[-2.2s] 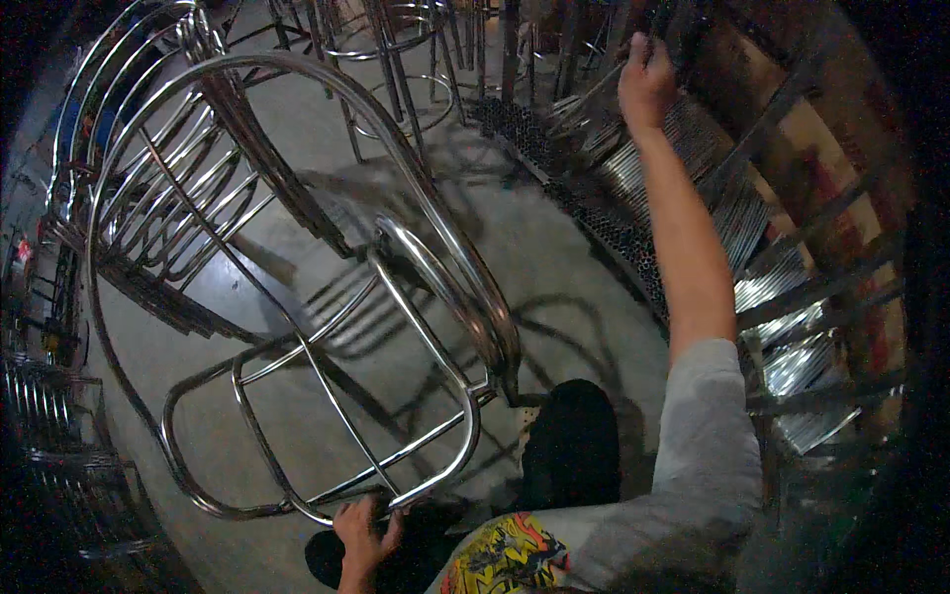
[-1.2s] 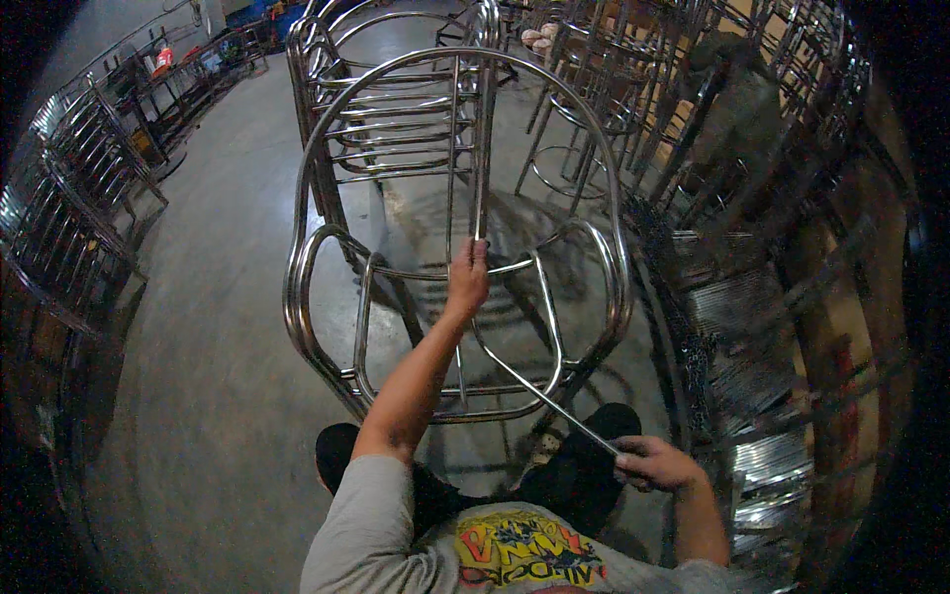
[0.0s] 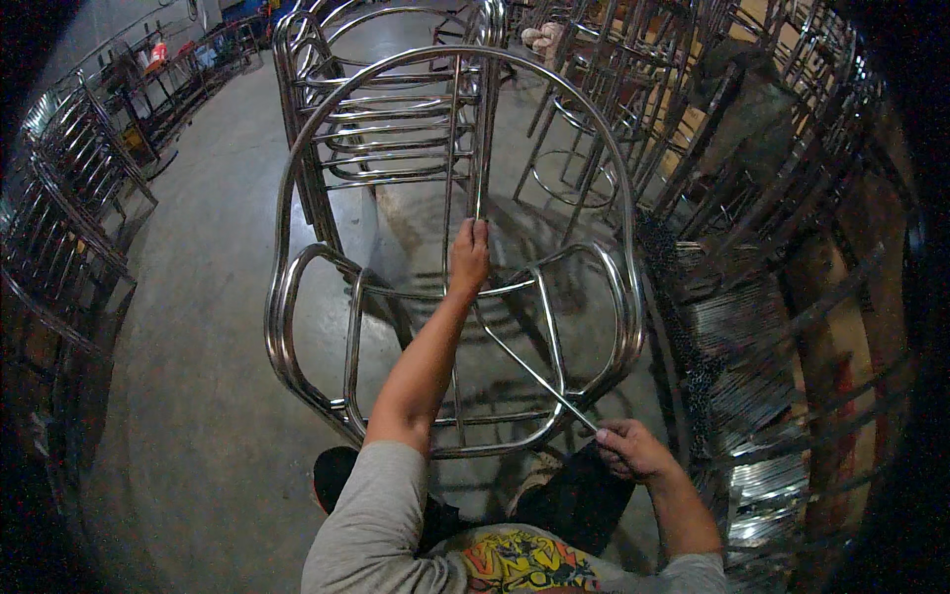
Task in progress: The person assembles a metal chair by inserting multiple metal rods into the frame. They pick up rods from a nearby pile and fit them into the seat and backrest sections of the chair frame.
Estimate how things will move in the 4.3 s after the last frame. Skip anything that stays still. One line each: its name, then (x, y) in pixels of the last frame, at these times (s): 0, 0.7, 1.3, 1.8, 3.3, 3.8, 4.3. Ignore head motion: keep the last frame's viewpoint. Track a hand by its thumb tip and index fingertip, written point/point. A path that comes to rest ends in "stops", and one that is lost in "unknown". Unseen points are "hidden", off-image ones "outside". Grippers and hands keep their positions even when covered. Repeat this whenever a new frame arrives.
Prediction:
bent chrome rod: (478, 312) (485, 294) (468, 297) (456, 299) (450, 285) stops
bent chrome rod: hidden hidden hidden hidden hidden (700, 241) (700, 193)
left hand: (481, 220)/(479, 228) (471, 313)/(452, 297) (453, 429)/(441, 439) (450, 442)/(443, 445) (416, 440)/(409, 451) (419, 439)/(413, 449) (435, 433)/(426, 442)
right hand: (598, 437)/(589, 437) (537, 435)/(535, 439) (491, 413)/(495, 425) (466, 398)/(479, 398) (670, 260)/(678, 252) (723, 218)/(728, 218) (812, 213)/(813, 210)

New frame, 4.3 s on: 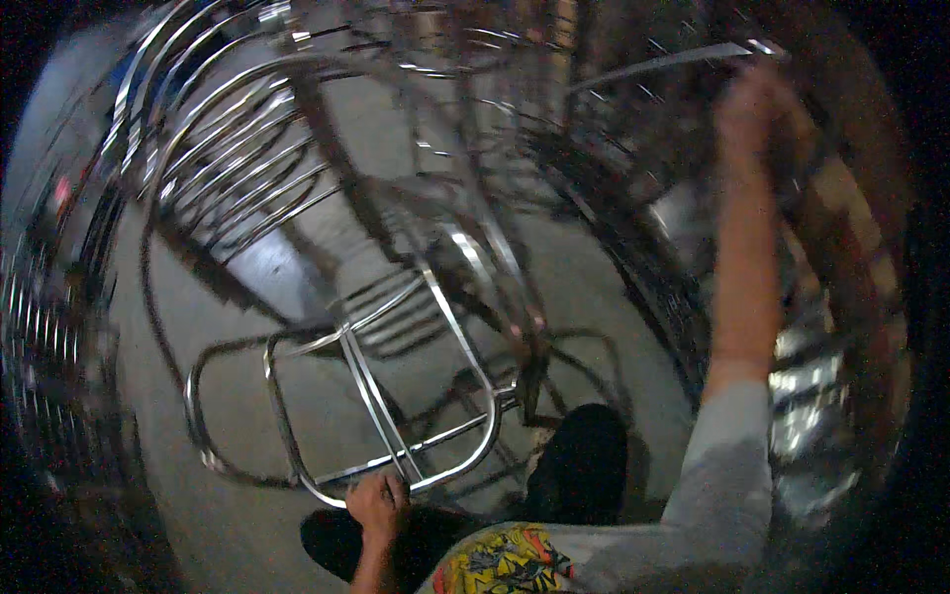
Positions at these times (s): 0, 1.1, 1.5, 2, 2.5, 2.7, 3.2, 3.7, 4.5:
bent chrome rod: (576, 89) (345, 376) (346, 370) (349, 367) (319, 362) (375, 318) (328, 326) (349, 315) (337, 337)
left hand: (394, 474)/(392, 484) (315, 349)/(310, 338) (312, 343)/(306, 329) (314, 340)/(309, 327) (327, 356)/(335, 361) (336, 355)/(344, 362) (367, 387)/(371, 396) (370, 383)/(369, 388) (395, 455)/(397, 458)
right hand: (747, 55)/(746, 51) (491, 479)/(482, 459) (483, 477)/(477, 458) (489, 475)/(486, 459) (410, 478)/(408, 470) (429, 463)/(431, 462) (380, 452)/(388, 432) (409, 487)/(402, 438) (408, 499)/(407, 460)

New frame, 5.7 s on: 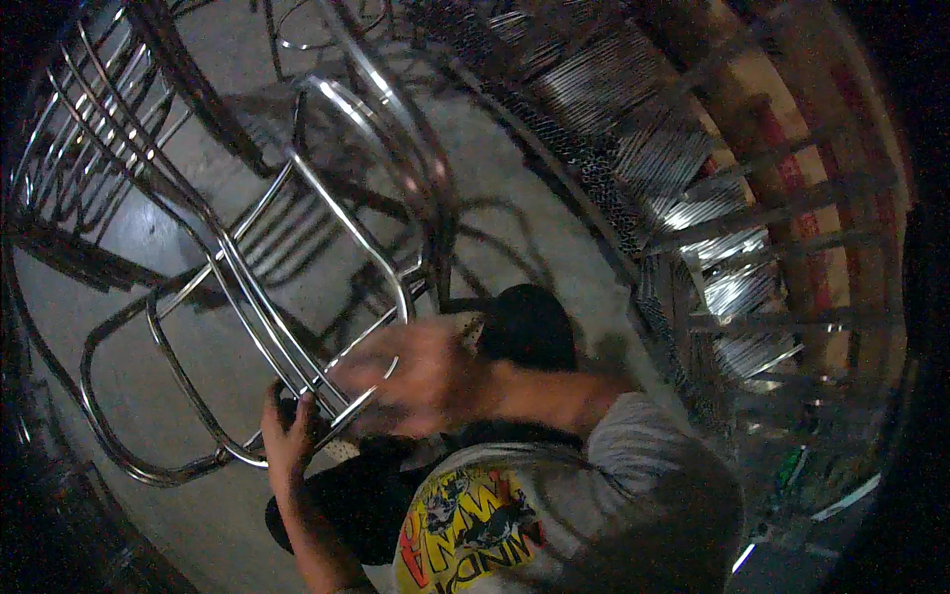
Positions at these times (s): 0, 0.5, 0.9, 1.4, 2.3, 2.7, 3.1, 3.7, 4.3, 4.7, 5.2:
bent chrome rod: hidden hidden hidden (568, 60) (300, 366) (263, 306) (252, 285) (229, 258) (215, 293) (219, 273) (206, 275)
left hand: (305, 397)/(289, 382) (301, 382)/(281, 373) (305, 378)/(286, 370) (290, 371)/(262, 359) (249, 229)/(245, 218) (226, 190)/(227, 182) (224, 179)/(227, 172) (259, 311)/(236, 313) (317, 373)/(317, 388) (317, 377)/(319, 391) (324, 388)/(322, 401)
right hand: (387, 380)/(367, 326) (573, 129)/(572, 124) (566, 127)/(562, 118) (690, 6)/outside (559, 362)/(535, 347) (486, 337)/(471, 320) (474, 323)/(458, 300) (382, 337)/(384, 313) (362, 338)/(367, 338) (338, 322)/(352, 308) (315, 315)/(335, 289)

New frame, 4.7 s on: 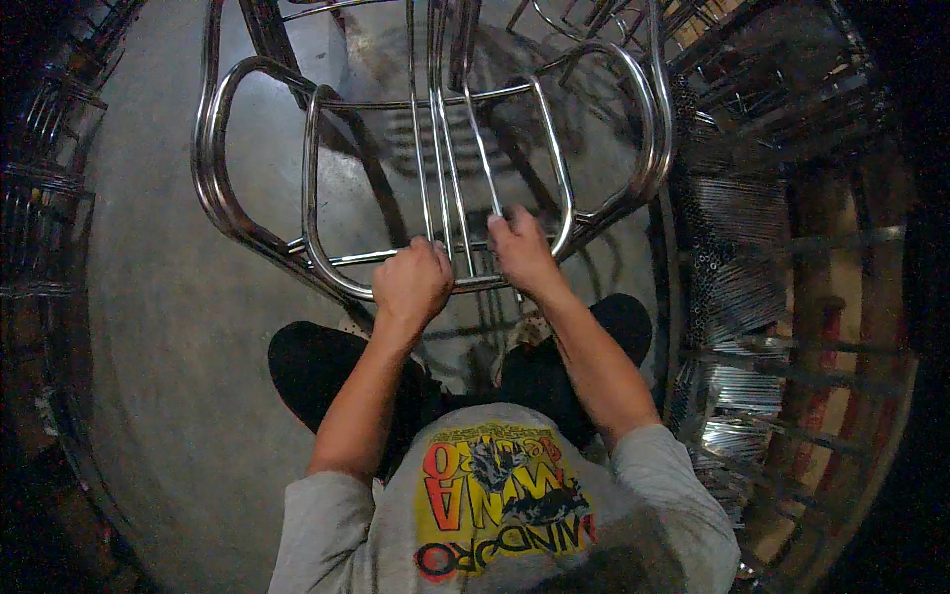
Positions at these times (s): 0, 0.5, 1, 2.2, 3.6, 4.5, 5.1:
bent chrome rod: (468, 98) (447, 101) stops
bent chrome rod: hidden hidden hidden hidden hidden (763, 207) (818, 289)
left hand: (438, 246)/(422, 261) (440, 257)/(424, 268) (444, 263)/(422, 260) (441, 256)/(420, 257) (424, 262)/(404, 248) (417, 253)/(398, 249) (469, 217)/(443, 181)
right hand: (492, 218)/(499, 219) (475, 200)/(494, 197) (472, 201)/(493, 197) (470, 201)/(485, 205) (611, 201)/(612, 198) (807, 222)/(803, 222) (861, 477)/(849, 471)

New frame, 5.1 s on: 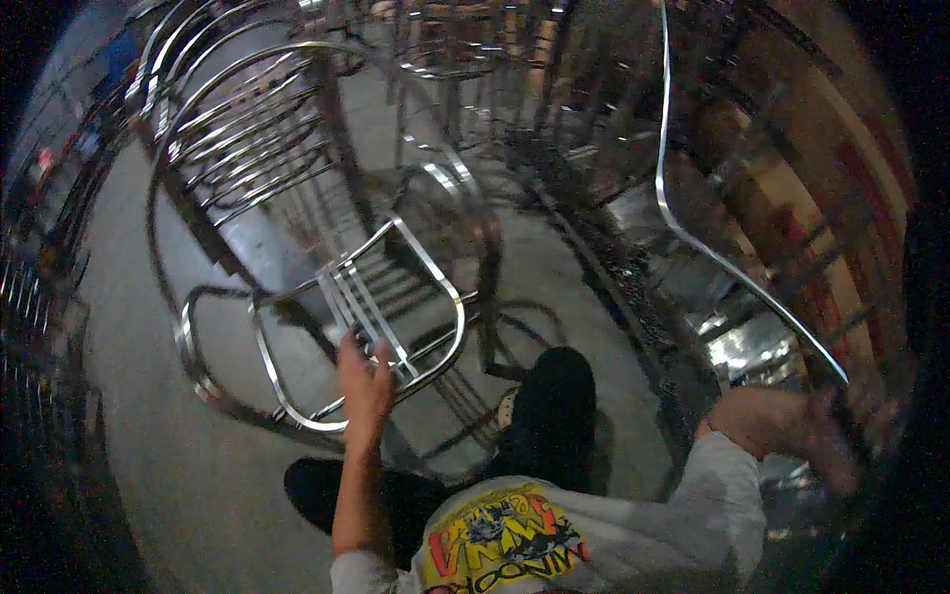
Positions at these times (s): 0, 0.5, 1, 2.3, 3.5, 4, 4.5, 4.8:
bent chrome rod: (668, 220) (326, 350) (327, 315) (314, 290) (304, 292) (308, 292) (297, 296) (298, 285)
left hand: (382, 340)/(356, 322) (280, 287)/(293, 288) (289, 249)/(296, 251) (355, 339)/(366, 360) (345, 348)/(344, 361) (355, 357)/(344, 366) (340, 364)/(342, 379) (336, 358)/(336, 369)
right hand: (856, 312)/(836, 322) (581, 378)/(557, 373) (453, 385)/(438, 387) (367, 383)/(365, 384) (398, 402)/(388, 414) (404, 403)/(390, 413) (476, 397)/(474, 381) (646, 297)/(660, 287)

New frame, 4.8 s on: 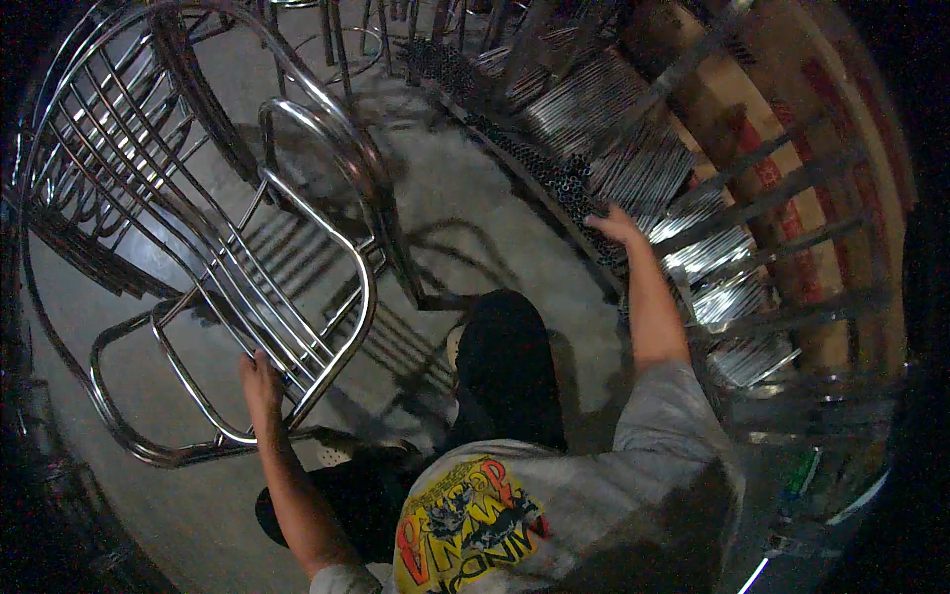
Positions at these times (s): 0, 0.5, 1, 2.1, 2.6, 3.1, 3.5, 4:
bent chrome rod: hidden hidden hidden (298, 466) (300, 373) (244, 238) (255, 224) (243, 236)
left hand: (257, 351)/(262, 360) (254, 348)/(256, 353) (260, 344)/(264, 352) (198, 316)/(215, 282) (218, 295)/(208, 285) (306, 276)/(288, 256) (314, 277)/(286, 259) (316, 276)/(286, 261)
right hand: (586, 203)/(599, 189) (597, 236)/(609, 226) (624, 212)/(635, 206) (729, 550)/(691, 558) (473, 419)/(462, 420) (432, 352)/(419, 321) (397, 324)/(385, 302) (367, 308)/(349, 290)

